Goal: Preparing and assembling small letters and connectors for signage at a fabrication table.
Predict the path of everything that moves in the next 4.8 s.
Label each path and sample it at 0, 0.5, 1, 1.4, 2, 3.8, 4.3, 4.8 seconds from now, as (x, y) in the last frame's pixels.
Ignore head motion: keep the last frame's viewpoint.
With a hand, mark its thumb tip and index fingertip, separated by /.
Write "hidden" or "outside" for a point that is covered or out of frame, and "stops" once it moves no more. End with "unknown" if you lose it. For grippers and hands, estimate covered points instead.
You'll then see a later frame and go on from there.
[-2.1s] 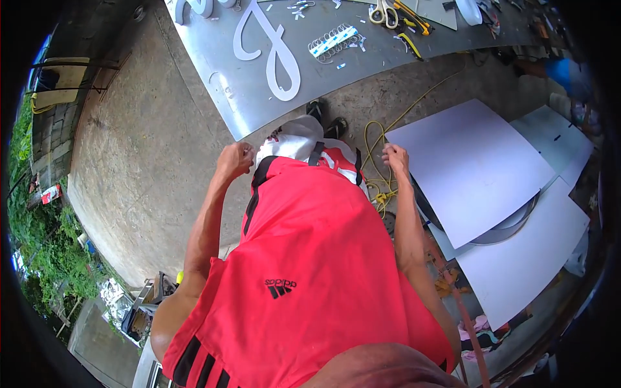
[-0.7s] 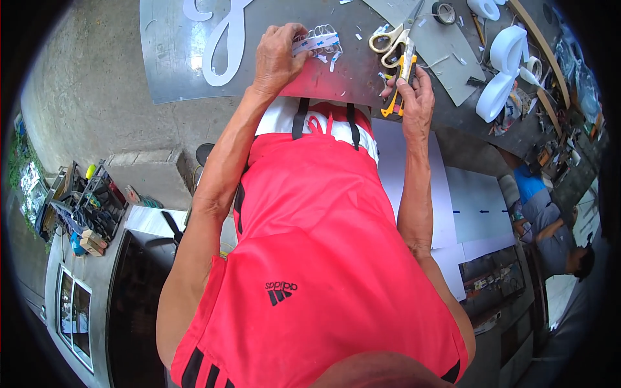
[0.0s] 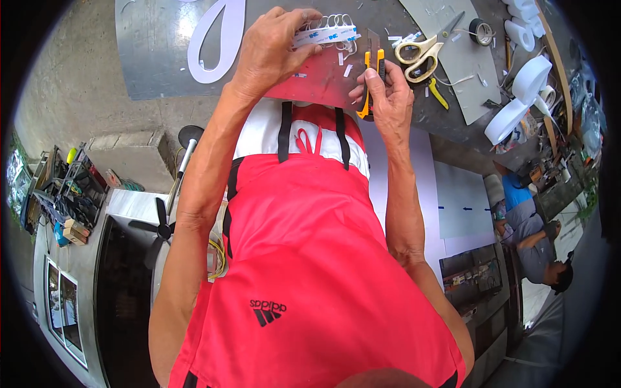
white LED module strip with looped wires: (324, 35) (326, 34) (330, 35) (335, 37) (338, 38) hidden (346, 42) (348, 43)
yellow and black utility knife: (374, 76) (366, 74) (364, 71) stops
left hand: (316, 45)/(319, 13) (318, 48)/(328, 11) (333, 44)/(338, 26) stops
right hand: (369, 71)/(367, 65) (359, 70)/(361, 64) (353, 66)/(358, 64) stops

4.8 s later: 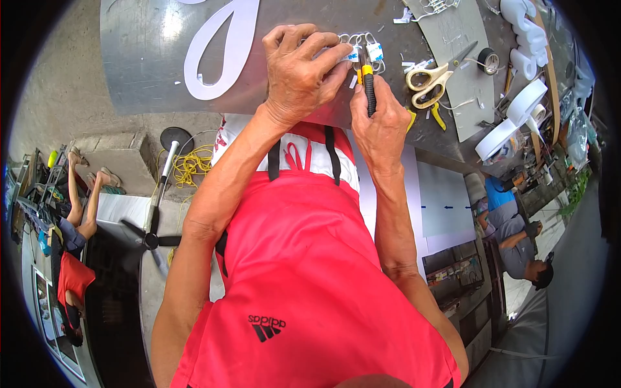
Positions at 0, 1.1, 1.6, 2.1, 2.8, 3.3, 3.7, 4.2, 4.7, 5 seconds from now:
right hand: (361, 87)/(367, 82) (364, 93)/(372, 84) (361, 88)/(368, 78) (360, 86)/(368, 73) (361, 88)/(366, 82) (360, 102)/(368, 93) (359, 95)/(368, 82) (356, 90)/(366, 77) (356, 90)/(364, 82) (357, 98)/(365, 87)

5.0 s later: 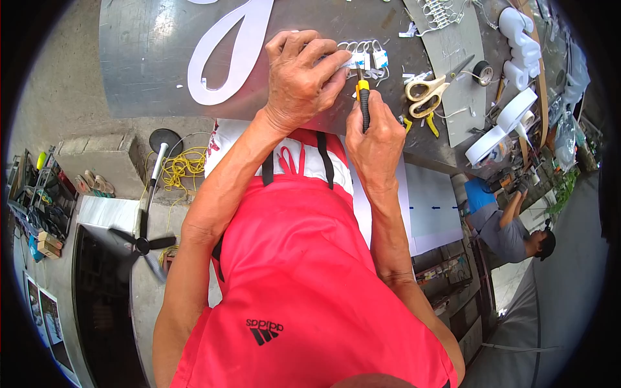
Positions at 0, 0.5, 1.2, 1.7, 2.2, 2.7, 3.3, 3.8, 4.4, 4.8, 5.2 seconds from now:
left hand: (341, 71)/(348, 58) (337, 70)/(343, 57) (336, 70)/(344, 59) (336, 70)/(344, 58) (334, 71)/(340, 57) (331, 71)/(338, 56) (331, 70)/(340, 56) (334, 70)/(338, 55) (326, 72)/(329, 58) stops
right hand: (358, 107)/(367, 96) (360, 108)/(368, 96) (355, 98)/(364, 86) (354, 97)/(364, 84) (358, 110)/(368, 93) (352, 99)/(360, 85) (351, 96)/(360, 82) (351, 109)/(361, 93) (350, 98)/(358, 85) (348, 96)/(358, 80) (348, 96)/(359, 79)

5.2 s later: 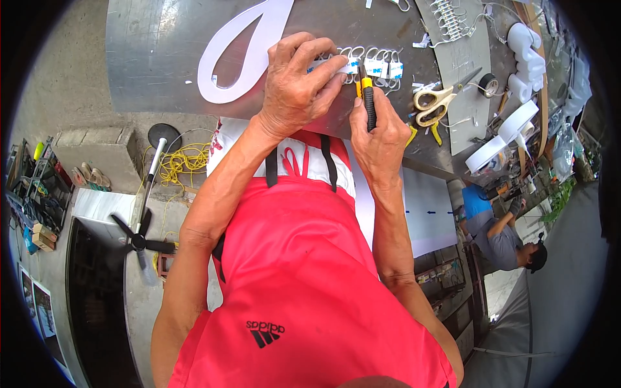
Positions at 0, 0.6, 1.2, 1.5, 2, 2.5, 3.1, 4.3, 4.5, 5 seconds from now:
yellow and black utility knife: (367, 94) (362, 98) (363, 94) (363, 93) (360, 92) (358, 95) (365, 111) (358, 91) (357, 90) (358, 103)
right hand: (359, 102)/(370, 86) (356, 110)/(367, 94) (357, 104)/(365, 92) (356, 102)/(364, 91) (355, 101)/(365, 85) (353, 107)/(366, 87) (361, 122)/(372, 104) (353, 102)/(360, 88) (353, 101)/(361, 88) (355, 113)/(363, 102)

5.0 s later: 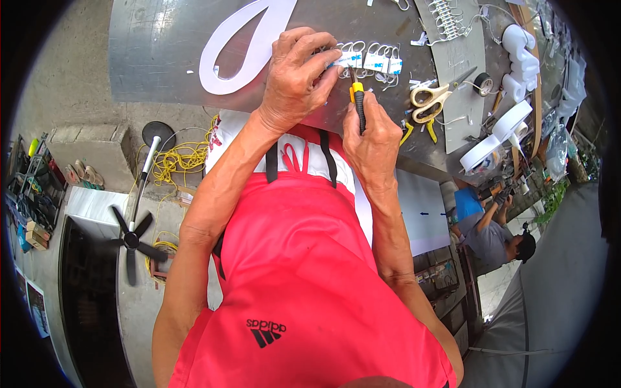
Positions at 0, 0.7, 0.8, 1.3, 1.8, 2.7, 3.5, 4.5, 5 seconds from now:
yellow and black utility knife: (357, 98) (357, 89) (355, 88) (354, 87) (352, 94) (352, 88) (353, 99) (349, 86) (349, 86)
left hand: (334, 67)/(339, 54) (331, 70)/(333, 56) (331, 70)/(332, 56) (332, 71)/(333, 57) (331, 67)/(336, 55) (325, 70)/(329, 55) stops
right hand: (354, 108)/(362, 97) (352, 102)/(359, 88) (350, 101)/(357, 86) (348, 97)/(358, 82) (350, 104)/(358, 93) (347, 99)/(353, 86) (348, 108)/(356, 95) (344, 96)/(352, 85) (343, 95)/(351, 82)

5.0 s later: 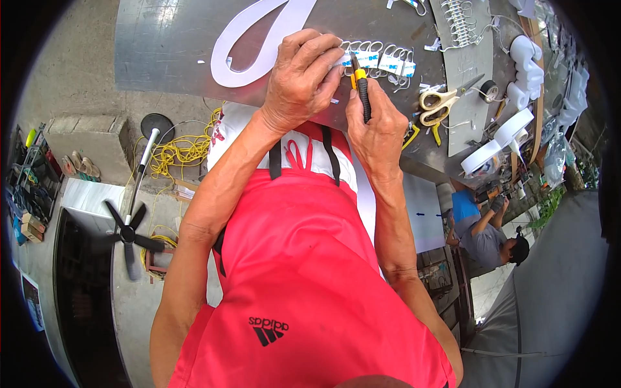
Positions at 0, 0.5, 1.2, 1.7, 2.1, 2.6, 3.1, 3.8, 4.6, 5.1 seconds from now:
yellow and black utility knife: (361, 85) (364, 98) (357, 87) (352, 84) (356, 88) (356, 95) (359, 86) (350, 83) stops
right hand: (355, 94)/(363, 82) (357, 106)/(366, 94) (350, 98)/(361, 84) (348, 93)/(359, 81) (350, 99)/(359, 90) (352, 104)/(361, 100) (352, 98)/(362, 84) (344, 93)/(357, 78) (346, 99)/(355, 84) (345, 96)/(354, 84)

